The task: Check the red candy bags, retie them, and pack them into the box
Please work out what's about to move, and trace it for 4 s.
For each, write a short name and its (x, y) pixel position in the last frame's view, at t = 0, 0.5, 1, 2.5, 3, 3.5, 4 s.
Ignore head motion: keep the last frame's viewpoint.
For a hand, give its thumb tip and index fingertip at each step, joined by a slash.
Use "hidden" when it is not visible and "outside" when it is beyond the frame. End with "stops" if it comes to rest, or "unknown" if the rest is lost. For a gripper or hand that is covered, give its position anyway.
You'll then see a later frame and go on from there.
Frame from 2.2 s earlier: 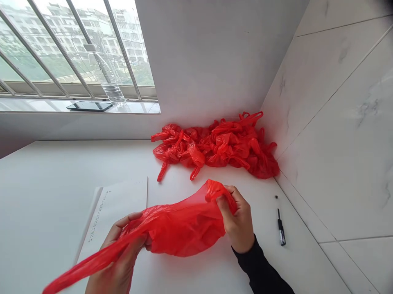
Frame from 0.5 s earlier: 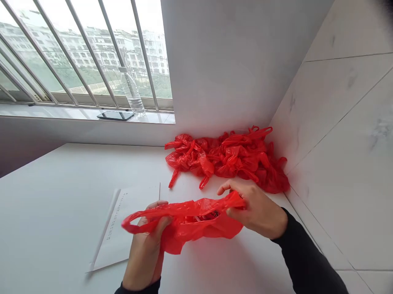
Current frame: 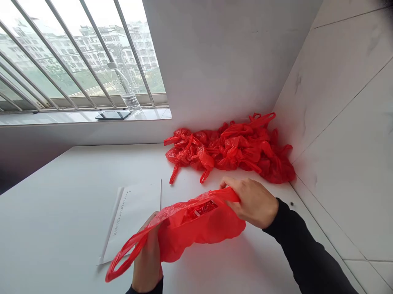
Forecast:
red plastic candy bag: (196, 222) (195, 219) (199, 222) (197, 228) stops
left hand: (167, 213)/(169, 216) (194, 250)/(213, 233) (194, 214)/(191, 216) (197, 218)/(192, 216) (192, 221)/(197, 225) (203, 219)/(198, 223) (195, 223)/(202, 221)
right hand: (225, 197)/(224, 197) (223, 204)/(224, 205) (226, 207)/(225, 208) (227, 208)/(226, 207) (228, 207)/(226, 206) (232, 210)/(230, 211) (238, 216)/(233, 215)

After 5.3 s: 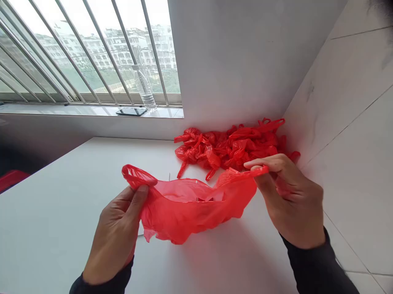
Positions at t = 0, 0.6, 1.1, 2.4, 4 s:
red plastic candy bag: (192, 208) (220, 225) (196, 244) (192, 229) (197, 236)
left hand: (148, 187)/(150, 179) (247, 252)/(240, 216) (201, 202)/(209, 239) (151, 216)/(159, 214) (172, 218)/(176, 205)
right hand: (252, 171)/(245, 171) (237, 225)/(228, 221) (225, 211)/(227, 224) (215, 201)/(226, 213) (212, 229)/(208, 226)

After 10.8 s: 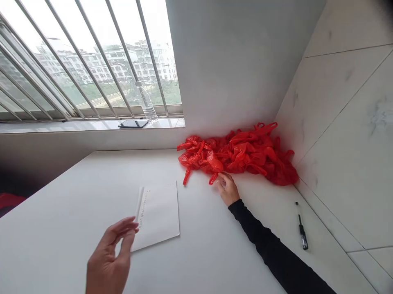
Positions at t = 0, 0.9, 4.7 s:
red plastic candy bag: (214, 163) (205, 204) (222, 230)
right hand: (216, 179)/(217, 173) (224, 211)/(220, 202) (233, 213)/(249, 220)

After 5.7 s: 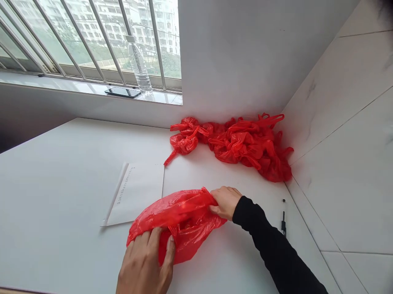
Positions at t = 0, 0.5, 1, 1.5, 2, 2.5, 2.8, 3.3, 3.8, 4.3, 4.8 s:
red plastic candy bag: (179, 223) (189, 219) (200, 218) (209, 234) (195, 233) (198, 243) (192, 240) (196, 248) (197, 235) (188, 222) (198, 225)
right hand: (212, 208)/(217, 208) (218, 191)/(226, 199) (209, 218)/(192, 204) (216, 235)/(206, 223) (212, 258)/(189, 226) (209, 221)/(196, 225) (198, 233)/(197, 226) (190, 209)/(178, 213) (200, 186)/(205, 197) (210, 170)/(210, 183) (192, 187)/(187, 178)

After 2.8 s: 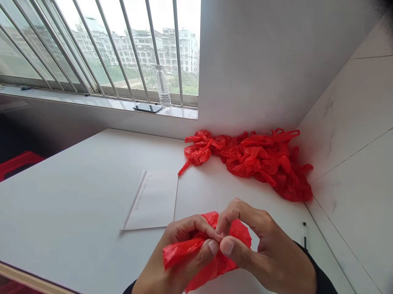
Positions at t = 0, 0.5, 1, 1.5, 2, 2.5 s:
red plastic candy bag: (212, 249) (214, 258) (214, 246) (205, 232) (212, 236) (202, 242)
left hand: (216, 239)/(218, 247) (201, 237)/(215, 223) (183, 241)/(192, 214) (165, 227)/(181, 244) (195, 224)/(198, 206) (199, 229)/(199, 207)
right hand: (218, 243)/(216, 236) (208, 219)/(197, 222) (217, 197)/(221, 208) (226, 181)/(225, 194) (207, 198)/(202, 188) (197, 209)/(192, 199)

